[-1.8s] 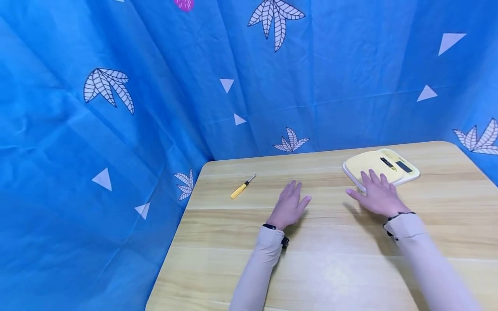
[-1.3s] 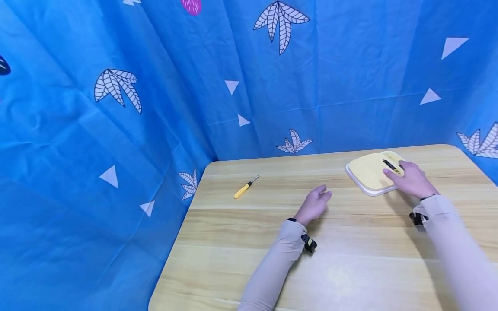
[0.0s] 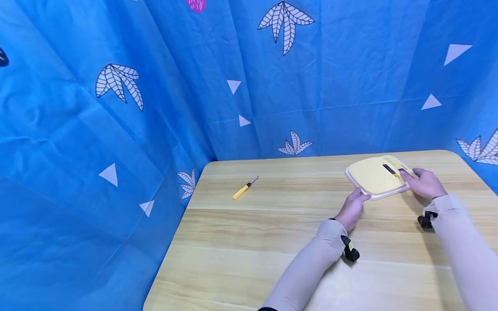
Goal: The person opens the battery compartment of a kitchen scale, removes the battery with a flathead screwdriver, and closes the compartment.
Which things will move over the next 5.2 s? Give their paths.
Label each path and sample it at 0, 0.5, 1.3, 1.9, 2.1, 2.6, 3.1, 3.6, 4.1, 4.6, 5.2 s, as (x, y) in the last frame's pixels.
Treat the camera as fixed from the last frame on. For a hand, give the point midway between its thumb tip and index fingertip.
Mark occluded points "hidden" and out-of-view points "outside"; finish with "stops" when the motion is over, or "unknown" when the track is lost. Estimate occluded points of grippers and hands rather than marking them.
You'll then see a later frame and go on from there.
yellow and white kitchen scale: (381, 176) (380, 178) (371, 185) (359, 192) (359, 192) (359, 192) (357, 193) (350, 199) (342, 203) (333, 204) (326, 207)
left hand: (369, 190) (367, 190) (346, 191) (326, 191) (329, 195) (346, 209) (345, 206) (332, 203) (323, 201) (314, 199) (307, 201)
right hand: (410, 169) (410, 172) (393, 187) (387, 194) (391, 184) (376, 170) (371, 173) (366, 183) (357, 197) (349, 208) (343, 216)

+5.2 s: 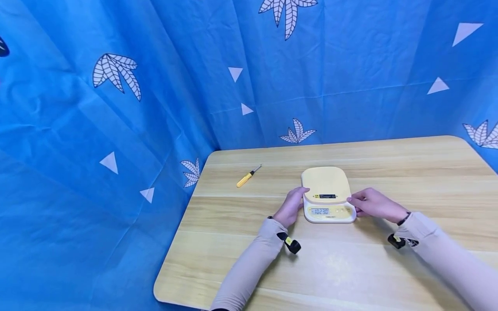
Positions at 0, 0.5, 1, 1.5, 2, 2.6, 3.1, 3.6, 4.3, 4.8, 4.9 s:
yellow and white kitchen scale: (328, 195) (326, 197) (324, 198) (325, 198) (324, 198) (323, 196) (320, 189) (321, 182) (324, 178) (327, 188) (329, 192)
left hand: (309, 189) (306, 191) (301, 192) (295, 188) (303, 189) (303, 182) (295, 179) (296, 175) (297, 179) (299, 193) (300, 195)
right hand: (345, 205) (343, 207) (344, 206) (346, 195) (340, 193) (340, 191) (340, 183) (342, 177) (346, 184) (349, 194) (351, 195)

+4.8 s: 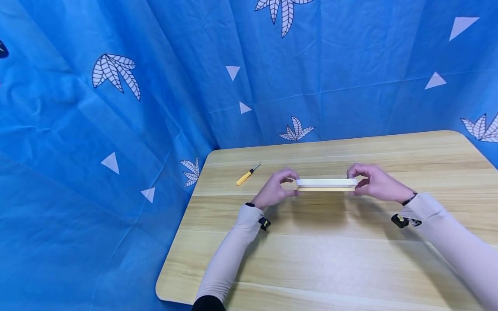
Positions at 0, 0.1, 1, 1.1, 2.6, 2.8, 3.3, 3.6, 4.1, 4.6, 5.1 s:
yellow and white kitchen scale: (326, 184) (328, 188) (324, 196) (323, 197) stops
small white battery cover: hidden hidden (310, 194) (309, 196) (313, 204) stops
left hand: (298, 189) (299, 191) (296, 204) (296, 205) (296, 210) (296, 206) (288, 179) (290, 174) (299, 174) (299, 174) (292, 178)
right hand: (347, 189) (349, 191) (351, 198) (351, 199) (350, 204) (348, 205) (350, 207) (349, 213) (344, 219) (344, 223) (349, 216)

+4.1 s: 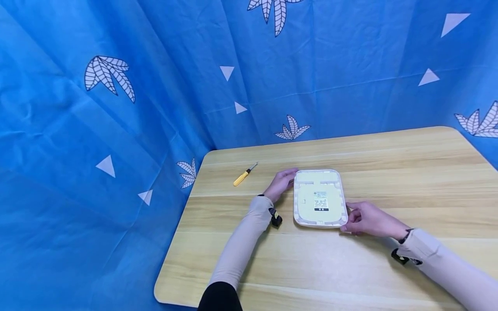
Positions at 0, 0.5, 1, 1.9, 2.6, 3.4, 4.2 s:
small white battery cover: (308, 201) (308, 202) (309, 203) (314, 203) (322, 204) (326, 204) (327, 203)
left hand: (294, 172) (295, 173) (288, 176) (281, 188) (284, 198) (286, 203) (286, 203)
right hand: (339, 217) (339, 220) (344, 213) (351, 199) (351, 188) (346, 180) (346, 180)

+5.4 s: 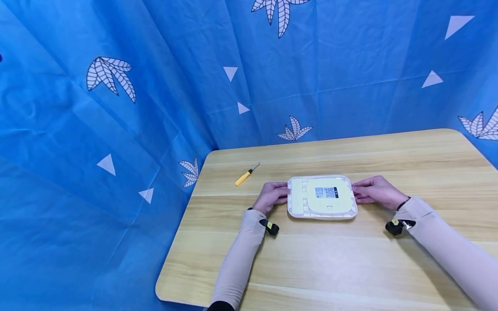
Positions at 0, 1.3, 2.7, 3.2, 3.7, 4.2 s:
right hand: (350, 188) (341, 192) (332, 204) (331, 207) (334, 210) (333, 211)

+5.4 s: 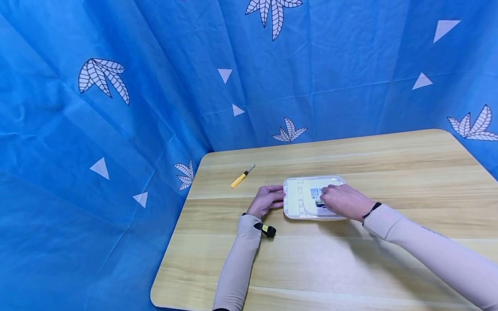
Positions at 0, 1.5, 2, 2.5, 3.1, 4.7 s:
small white battery cover: (321, 198) (356, 190) (364, 201) (367, 204) (365, 204) hidden
right hand: (325, 203) (359, 191) (368, 204) (369, 208) (369, 208) (289, 171)

